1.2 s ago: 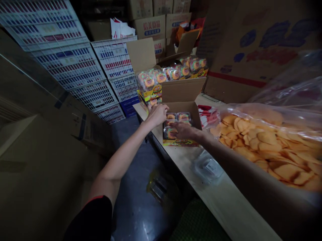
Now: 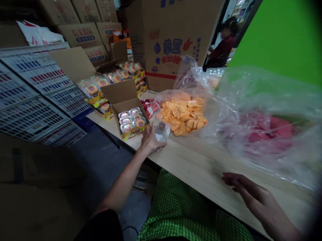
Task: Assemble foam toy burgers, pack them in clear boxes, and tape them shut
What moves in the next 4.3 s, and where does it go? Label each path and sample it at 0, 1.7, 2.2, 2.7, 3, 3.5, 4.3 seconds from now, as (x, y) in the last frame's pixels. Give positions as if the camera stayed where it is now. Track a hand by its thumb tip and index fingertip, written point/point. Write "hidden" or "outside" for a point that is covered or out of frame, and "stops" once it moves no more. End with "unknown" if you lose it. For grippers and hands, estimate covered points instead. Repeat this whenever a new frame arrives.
clear clamshell box: (161, 131) (253, 186) (268, 197) (288, 211) stops
clear clamshell box: hidden (200, 163) (222, 178) (222, 178) (222, 178) (222, 178) (229, 179)
clear clamshell box: hidden hidden (163, 133) (156, 129) (199, 164) (205, 166) (205, 166)
left hand: (166, 146)/(156, 128) (205, 177)/(199, 161) (172, 146)/(159, 129) (162, 136)/(149, 124) (199, 158)/(196, 159) unknown
right hand: (229, 177)/(224, 175) (265, 205)/(268, 194) unknown

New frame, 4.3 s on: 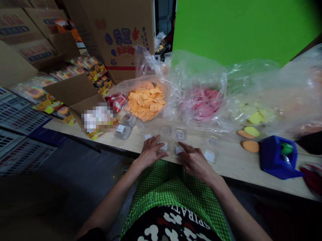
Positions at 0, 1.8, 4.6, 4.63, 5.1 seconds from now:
clear clamshell box: (211, 149) hidden (237, 151) stops
clear clamshell box: (180, 143) (213, 148) stops
clear clamshell box: (149, 135) (178, 140) stops
clear clamshell box: hidden (125, 121) (149, 133) stops
left hand: (167, 155)/(165, 145) (134, 126)/(122, 117) unknown

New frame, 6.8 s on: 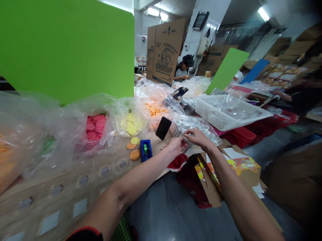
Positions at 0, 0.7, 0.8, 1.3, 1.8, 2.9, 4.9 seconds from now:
clear plastic divider tray: (185, 141) (183, 139) (185, 136) (202, 115) (93, 127) hidden hidden
left hand: (186, 138)/(186, 137) (187, 136)/(184, 133) (189, 136)/(185, 133) (179, 120)/(178, 127) (53, 159)/(69, 145) unknown
right hand: (185, 135)/(184, 136) (186, 137)/(186, 139) (191, 133)/(191, 136) (247, 114)/(246, 118) (147, 140)/(146, 138) unknown

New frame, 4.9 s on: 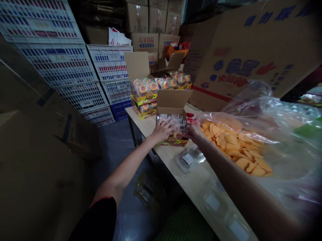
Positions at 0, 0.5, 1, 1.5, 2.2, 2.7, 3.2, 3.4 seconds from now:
left hand: (172, 134)/(177, 128) (167, 136)/(177, 132) (171, 135)/(176, 131) (159, 136)/(160, 136) (171, 141)/(175, 133) (171, 140)/(177, 133) (174, 135)/(178, 133) (175, 136)/(178, 133)
right hand: (183, 127)/(183, 124) (186, 135)/(185, 129) (185, 143)/(178, 133) (183, 144)/(174, 134) (184, 141)/(177, 131) (186, 141)/(182, 133) (185, 143)/(181, 130) (187, 148)/(181, 133)

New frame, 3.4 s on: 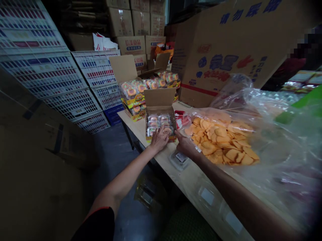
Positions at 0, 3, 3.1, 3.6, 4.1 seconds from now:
left hand: (168, 136)/(170, 132) (176, 143)/(178, 138) (178, 146)/(180, 141) (196, 189)/(200, 187) (236, 193)/(233, 184)

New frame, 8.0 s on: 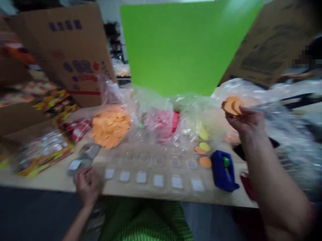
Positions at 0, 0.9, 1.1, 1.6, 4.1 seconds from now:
bunch of orange foam discs: (233, 106) (130, 160) (128, 162) (130, 160) (153, 166)
orange foam disc: hidden (117, 159) (102, 159) (101, 177) (99, 180)
left hand: (99, 164)/(95, 164) (114, 156)/(115, 154) (106, 152)/(106, 152) (102, 179)/(106, 179) (141, 156)/(140, 150)
right hand: (235, 110)/(235, 102) (129, 156)/(126, 150) (127, 158)/(125, 152) (131, 159)/(128, 153) (153, 166)/(152, 158)

